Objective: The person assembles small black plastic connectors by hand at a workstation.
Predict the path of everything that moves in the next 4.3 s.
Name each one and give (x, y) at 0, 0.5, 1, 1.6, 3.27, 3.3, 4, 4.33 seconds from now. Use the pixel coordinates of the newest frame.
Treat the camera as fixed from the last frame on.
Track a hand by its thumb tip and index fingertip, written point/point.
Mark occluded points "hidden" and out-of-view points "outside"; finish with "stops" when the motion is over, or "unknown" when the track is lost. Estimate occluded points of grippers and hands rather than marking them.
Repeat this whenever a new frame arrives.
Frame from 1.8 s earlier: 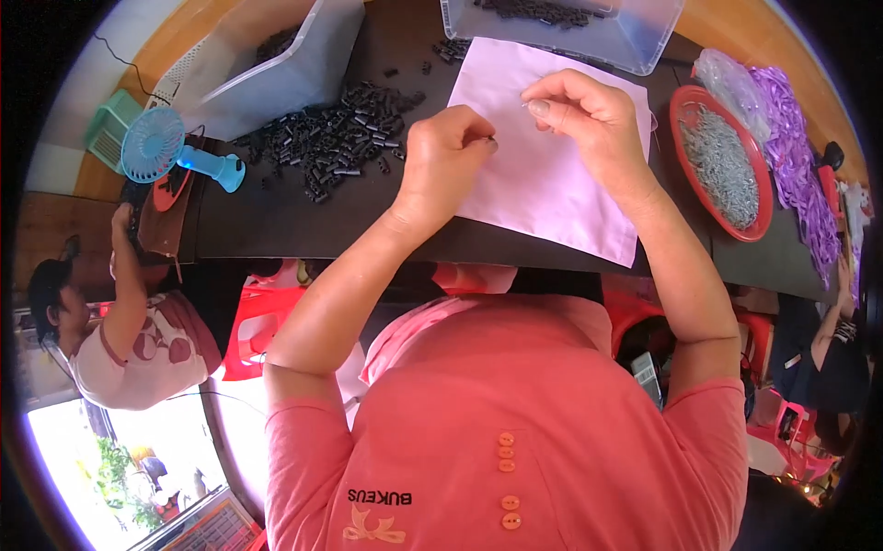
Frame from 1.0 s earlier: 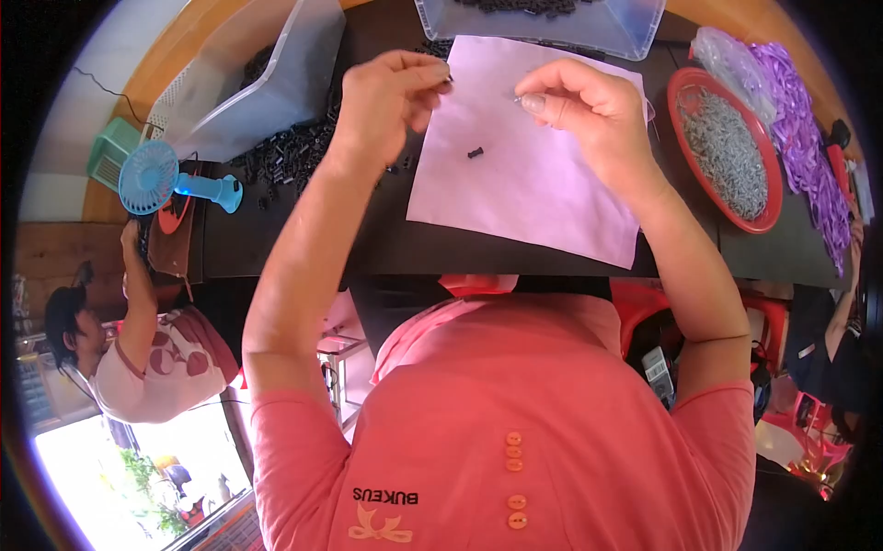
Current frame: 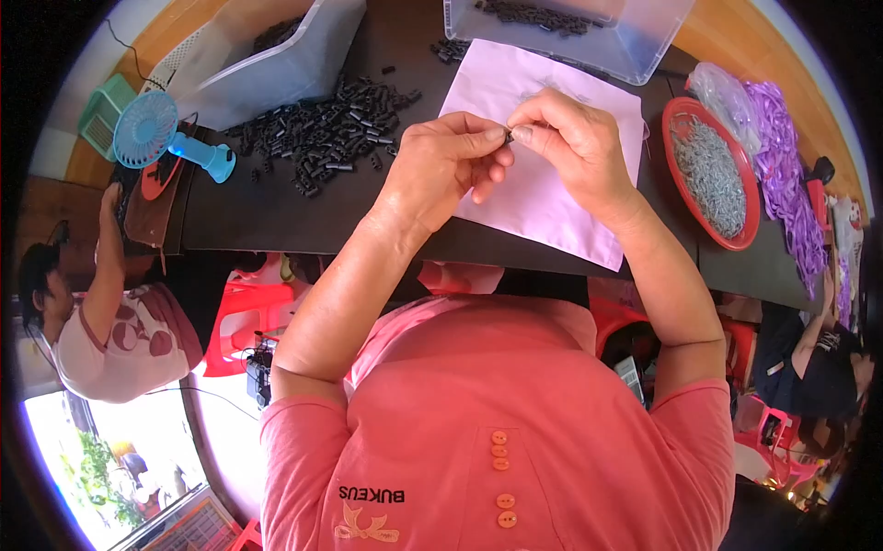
black plastic connector body: (508, 136) (499, 154) (495, 153) (482, 171) (478, 126) (480, 131) (485, 136) (492, 128)
left hand: (494, 129)/(503, 137) (493, 152)/(497, 156) (488, 157)/(492, 154) (480, 178)/(482, 170) (476, 135)/(477, 134) (478, 137)/(477, 136) (490, 145)/(484, 142) (495, 138)/(489, 134)
right hand: (523, 133)/(525, 126) (511, 145)/(508, 141) (513, 152)/(501, 144) (511, 145)/(498, 138) (501, 124)/(492, 116) (502, 120)/(495, 112) (493, 122)/(487, 116) (503, 120)/(498, 113)

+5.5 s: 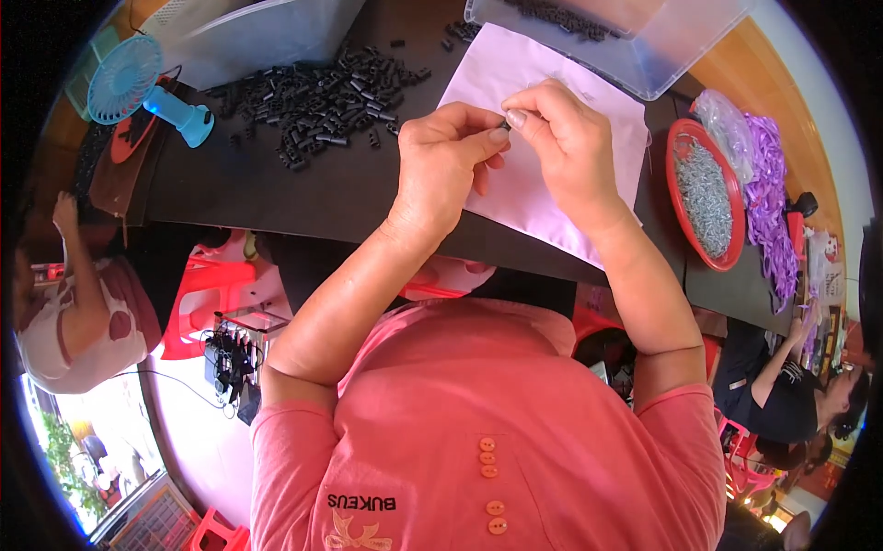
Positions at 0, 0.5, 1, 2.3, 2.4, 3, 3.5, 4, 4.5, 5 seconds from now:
black plastic connector sleeve: hidden (498, 114) (518, 114) hidden hidden hidden hidden hidden hidden hidden
left hand: (502, 134)/(503, 131) (488, 127)/(490, 128) (483, 114)/(496, 122) (492, 117)/(488, 110) (510, 119)/(505, 119) (490, 101)/(497, 119) (499, 121)/(497, 128) (485, 113)/(488, 126) (489, 112)/(491, 125) (495, 118)/(492, 119)
right hand: (519, 118)/(516, 111) (508, 137)/(507, 117) (507, 133)/(523, 113) (589, 100)/(590, 96) (584, 103)/(582, 96) (511, 108)/(515, 113) (509, 110)/(515, 131) (504, 121)/(507, 128) (509, 116)/(514, 113) (519, 106)/(509, 123)

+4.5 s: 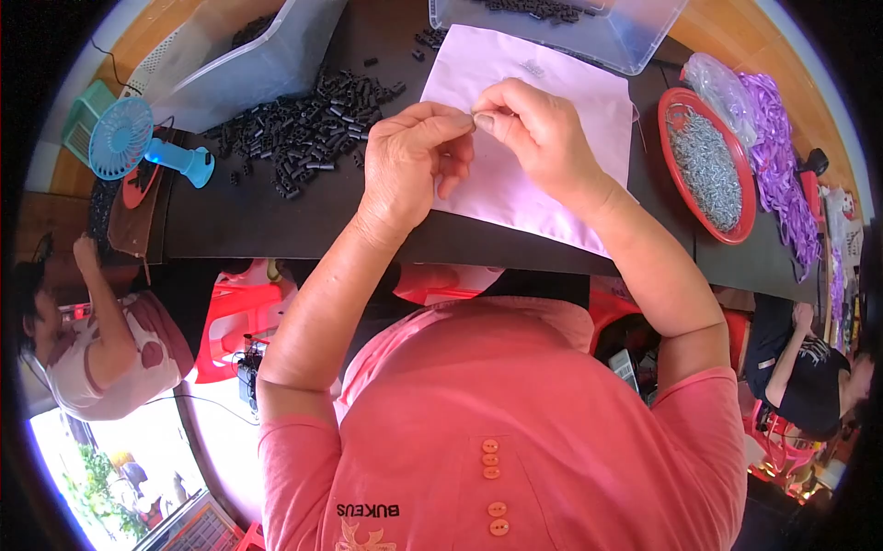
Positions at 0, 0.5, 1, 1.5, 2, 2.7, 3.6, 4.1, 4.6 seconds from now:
left hand: (460, 117)/(467, 129) (468, 122)/(467, 122) (475, 129)/(471, 121) (462, 132)/(465, 143) (455, 125)/(466, 142) (455, 110)/(460, 128) (474, 132)/(464, 124) (468, 123)/(484, 134) (476, 128)/(480, 140)
right hand: (482, 116)/(487, 113) (487, 106)/(484, 124) (493, 113)/(491, 127) (485, 128)/(482, 136) (480, 121)/(480, 132) (480, 125)/(478, 119) (495, 129)/(490, 122) stops

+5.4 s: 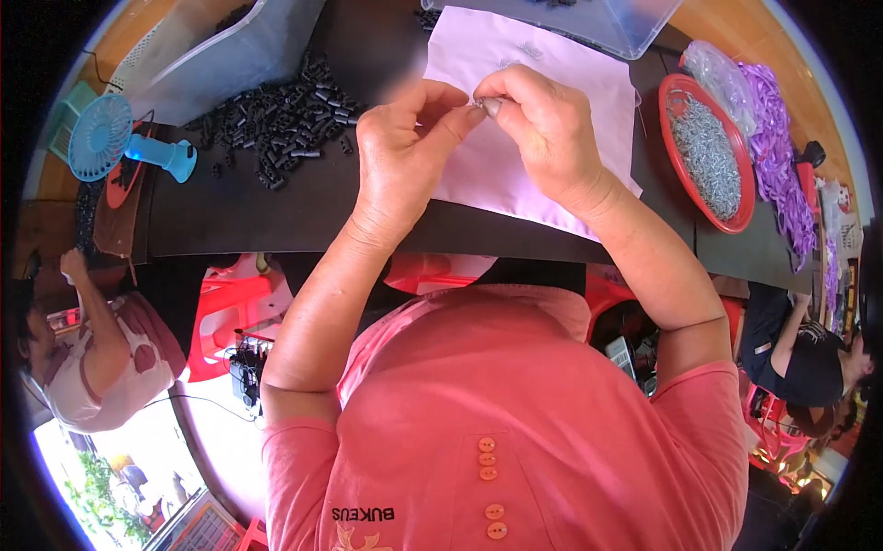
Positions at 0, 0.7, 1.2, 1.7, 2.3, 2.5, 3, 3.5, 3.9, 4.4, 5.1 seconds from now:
tangled small metal springs: (479, 103) (475, 109) (470, 108) (487, 82) hidden hidden hidden hidden hidden hidden hidden
left hand: (476, 114)/(460, 111) (471, 116)/(463, 121) (457, 106)/(468, 125) (465, 107)/(472, 120) (482, 124)/(484, 130) (480, 123)/(483, 131) (484, 127)/(488, 133) (484, 129)/(488, 134) (486, 133)/(489, 137) (484, 131)/(486, 135) (481, 107)/(481, 122)
right hand: (495, 106)/(490, 96) (488, 115)/(485, 107) (491, 116)/(484, 106) (517, 76)/(512, 67) (584, 47)/(573, 41) (544, 48)/(536, 46) (522, 43)/(508, 37) (488, 51)/(476, 49) (517, 45)/(502, 42) (535, 93)/(522, 88) (508, 111)/(499, 105)

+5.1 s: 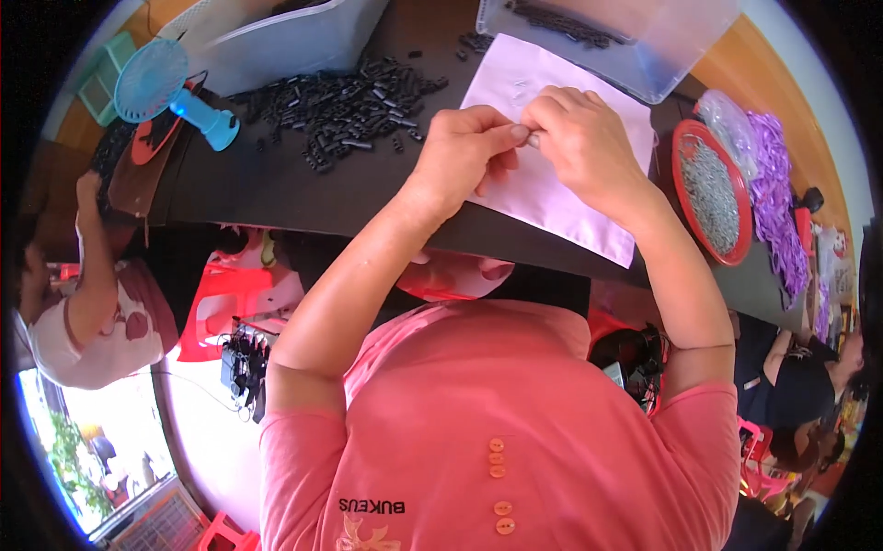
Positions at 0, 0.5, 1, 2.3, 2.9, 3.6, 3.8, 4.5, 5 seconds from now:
small metal spring: (531, 135) (520, 117) (526, 121) (539, 114) (529, 124) hidden hidden hidden hidden
black plastic connector body: hidden hidden hidden (525, 129) (525, 131) (530, 136) (528, 141) (534, 153) (540, 157)
left hand: (525, 129)/(521, 143) (512, 115)/(515, 130) (383, 132)/(386, 126) (522, 135)/(527, 128) (518, 132)/(525, 130) (516, 128)/(521, 132) (526, 148)/(524, 146) (537, 159)/(536, 156) (542, 166)/(542, 161)
right hand: (547, 136)/(541, 130) (531, 130)/(526, 118) (535, 130)/(533, 122) (550, 119)/(544, 113) (543, 127)/(541, 119) (543, 138)/(536, 125) (548, 133)/(542, 121) (422, 68)/(414, 57) (458, 62)/(448, 52)

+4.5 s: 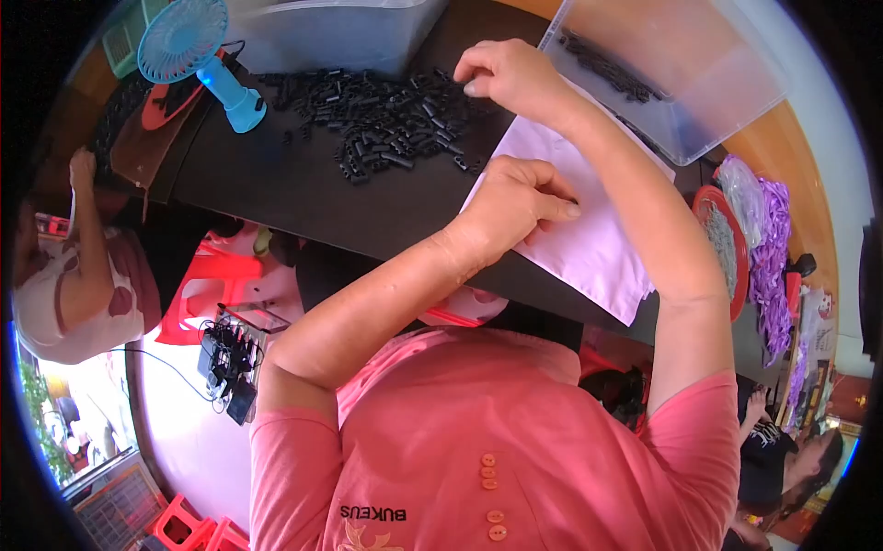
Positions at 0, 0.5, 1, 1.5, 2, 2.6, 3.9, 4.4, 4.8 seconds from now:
black plastic connector body: (574, 204) (578, 210) (580, 213) (581, 216) (583, 220) hidden (564, 177) stops
left hand: (576, 211)/(575, 207) (579, 219)/(579, 213) (580, 222)/(579, 216) (579, 226)/(579, 220) (580, 231)/(578, 222) (578, 235)/(579, 223) (562, 183)/(562, 178) (560, 187)/(558, 181) (556, 179)/(553, 178)
right hand: (472, 89)/(465, 76) (509, 91)/(500, 78) (495, 109)/(486, 100) (493, 122)/(478, 112) (487, 137)/(477, 128) (477, 137)/(481, 131) (579, 171)/(580, 165) (576, 175)/(579, 169) (569, 185)/(573, 166)

